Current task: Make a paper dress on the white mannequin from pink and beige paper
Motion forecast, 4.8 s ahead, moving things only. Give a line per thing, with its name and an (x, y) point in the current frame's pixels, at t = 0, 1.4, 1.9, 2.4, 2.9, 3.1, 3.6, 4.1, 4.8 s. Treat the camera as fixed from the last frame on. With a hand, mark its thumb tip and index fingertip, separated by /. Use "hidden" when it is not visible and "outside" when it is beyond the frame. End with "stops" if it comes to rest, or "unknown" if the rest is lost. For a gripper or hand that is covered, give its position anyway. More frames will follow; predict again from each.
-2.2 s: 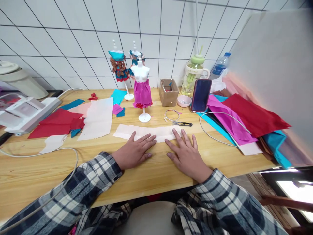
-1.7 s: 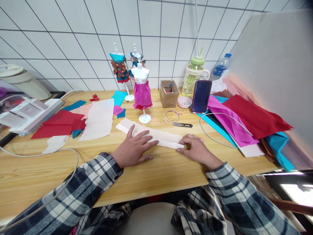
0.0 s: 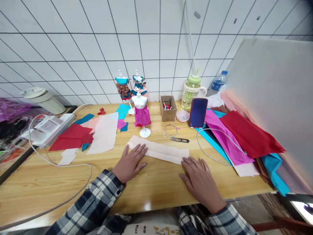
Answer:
beige paper strip: (159, 151) (152, 153) (145, 152) (143, 141) (135, 126) (133, 140) (135, 145) (133, 147) (128, 150)
white mannequin with pink skirt: (142, 114) (142, 114) (142, 114) (142, 114) (136, 123) (137, 138) (133, 140) (133, 144) (126, 154)
left hand: (146, 164)/(150, 149) (137, 157)/(139, 151) (131, 151)/(134, 152) (122, 116)/(126, 105) (140, 117)/(140, 107) (141, 130)/(139, 115) (121, 130)/(137, 113) (125, 134)/(137, 116) (110, 135)/(133, 126)
right hand: (182, 173)/(179, 161) (146, 151)/(145, 154) (141, 149)/(139, 144) (143, 128)/(140, 127) (136, 115)/(138, 104) (135, 127)/(140, 119) (137, 132)/(141, 126) (135, 139)/(139, 128) (131, 134)/(132, 135)

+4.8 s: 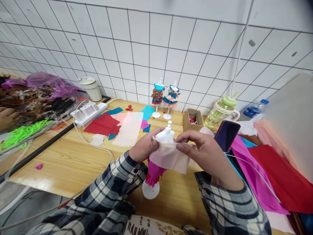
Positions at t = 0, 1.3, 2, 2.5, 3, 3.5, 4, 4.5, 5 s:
beige paper strip: (170, 157) (170, 159) (167, 166) (174, 169) (180, 144) (186, 150) (183, 156) (186, 157) (188, 159)
white mannequin with pink skirt: (159, 159) (156, 163) (159, 170) (165, 172) (171, 145) (173, 148) (168, 153) (177, 162) (174, 161)
left hand: (160, 140)/(170, 134) (155, 138)/(169, 139) (161, 144)/(178, 145) (171, 150)/(179, 152) (176, 126)/(176, 122) (182, 147)/(185, 127) (176, 155)/(179, 131) (180, 162)/(182, 139) (175, 168)/(182, 133)
right hand: (176, 144)/(174, 144) (177, 147)/(174, 144) (174, 151)/(168, 139) (180, 161)/(166, 148) (184, 135)/(178, 126) (183, 138)/(180, 132) (183, 148)/(181, 147) (184, 144)/(184, 144) (184, 147)/(185, 145)

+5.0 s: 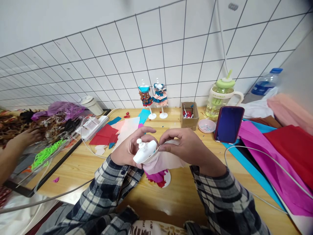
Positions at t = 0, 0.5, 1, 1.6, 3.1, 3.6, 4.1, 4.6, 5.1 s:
beige paper strip: (160, 162) (155, 159) (155, 157) (162, 151) (160, 163) (157, 158) (156, 162) (152, 153) (151, 154)
white mannequin with pink skirt: (154, 164) (151, 168) (154, 162) (157, 156) (149, 163) (149, 158) (151, 169) (150, 165) (146, 159)
left hand: (141, 174)/(155, 134) (137, 154)/(150, 135) unknown
right hand: (157, 149)/(159, 146) (157, 145)/(157, 141) (159, 142)/(154, 126) (164, 136)/(159, 132) (157, 151)/(157, 149) (161, 147)/(157, 146) (157, 149)/(157, 138) (156, 145)/(158, 135) (156, 147)/(157, 145)

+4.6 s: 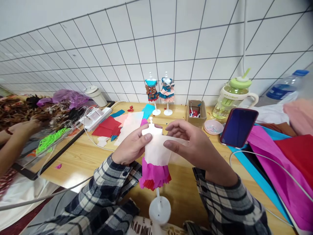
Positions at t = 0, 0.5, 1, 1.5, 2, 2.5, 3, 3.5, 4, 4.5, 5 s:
beige paper strip: (158, 150) (157, 151) (159, 152) (159, 158) (165, 153) (160, 151) (155, 153) (155, 157) (161, 154) (157, 155) (156, 163)
white mannequin with pink skirt: (155, 163) (152, 156) (152, 154) (159, 167) (165, 160) (156, 160) (150, 163) (150, 165) (159, 165) (153, 162) (156, 163)
left hand: (153, 135)/(162, 128) (146, 136)/(153, 128) (144, 135)/(155, 129) (147, 139)/(158, 134) (153, 134)/(158, 130) (152, 140)/(152, 128) (143, 139)/(148, 126) (135, 144)/(150, 133) (143, 137)/(159, 134) (149, 128)/(158, 132) (163, 138)/(165, 137)
right hand: (164, 143)/(166, 132) (163, 145)/(163, 143) (167, 143)/(166, 144) (161, 145)/(160, 145) (162, 142)/(167, 143) (165, 144)/(166, 136) (166, 151)/(163, 145) (164, 145)/(161, 144) (165, 142)/(166, 139) (166, 142)/(163, 142) (161, 154)/(160, 130)

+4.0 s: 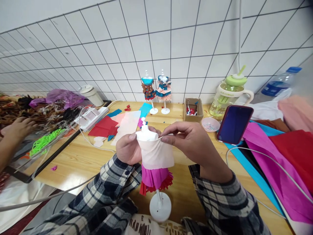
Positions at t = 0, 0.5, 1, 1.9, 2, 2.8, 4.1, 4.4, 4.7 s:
beige paper strip: (156, 153) (152, 154) (151, 162) (158, 140) (158, 140) (163, 173) (165, 171) stops
white mannequin with pink skirt: (154, 164) (148, 161) (151, 163) (155, 144) (155, 145) (151, 170) (154, 169) stops
left hand: (138, 136)/(154, 132) (144, 128)/(153, 131) (158, 137)/(160, 136) (161, 152)/(162, 131) (160, 154)/(162, 135) (157, 174)/(163, 167) (157, 159)/(162, 162) (159, 160)/(164, 158) (162, 162)/(163, 162)
right hand: (159, 141)/(161, 138) (161, 141)/(158, 141) (156, 153)/(155, 129) (161, 133)/(167, 126) (163, 134)/(167, 127) (171, 172)/(167, 167) (173, 166)/(174, 161) (172, 166)/(170, 164) (173, 167)/(171, 166)

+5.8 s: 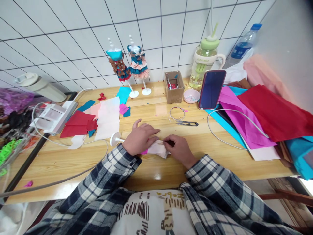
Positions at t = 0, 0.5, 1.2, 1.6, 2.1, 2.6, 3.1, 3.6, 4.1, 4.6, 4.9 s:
left hand: (158, 138)/(160, 135) (160, 141)/(161, 142) (160, 141)/(160, 142) (161, 141)/(162, 142) (163, 142)/(163, 143) (163, 142)/(163, 142) (163, 143)/(163, 142) (163, 143)/(163, 144) (160, 152)/(162, 146) (162, 154)/(162, 150) (162, 155)/(164, 147)
right hand: (165, 143)/(163, 143) (171, 134)/(170, 131) (170, 131)/(169, 132) (166, 143)/(165, 142) (167, 145)/(164, 143) (170, 147)/(164, 142) (171, 152)/(162, 143) (166, 145)/(165, 139) (166, 146)/(166, 147) (169, 149)/(165, 149) (172, 153)/(166, 149)

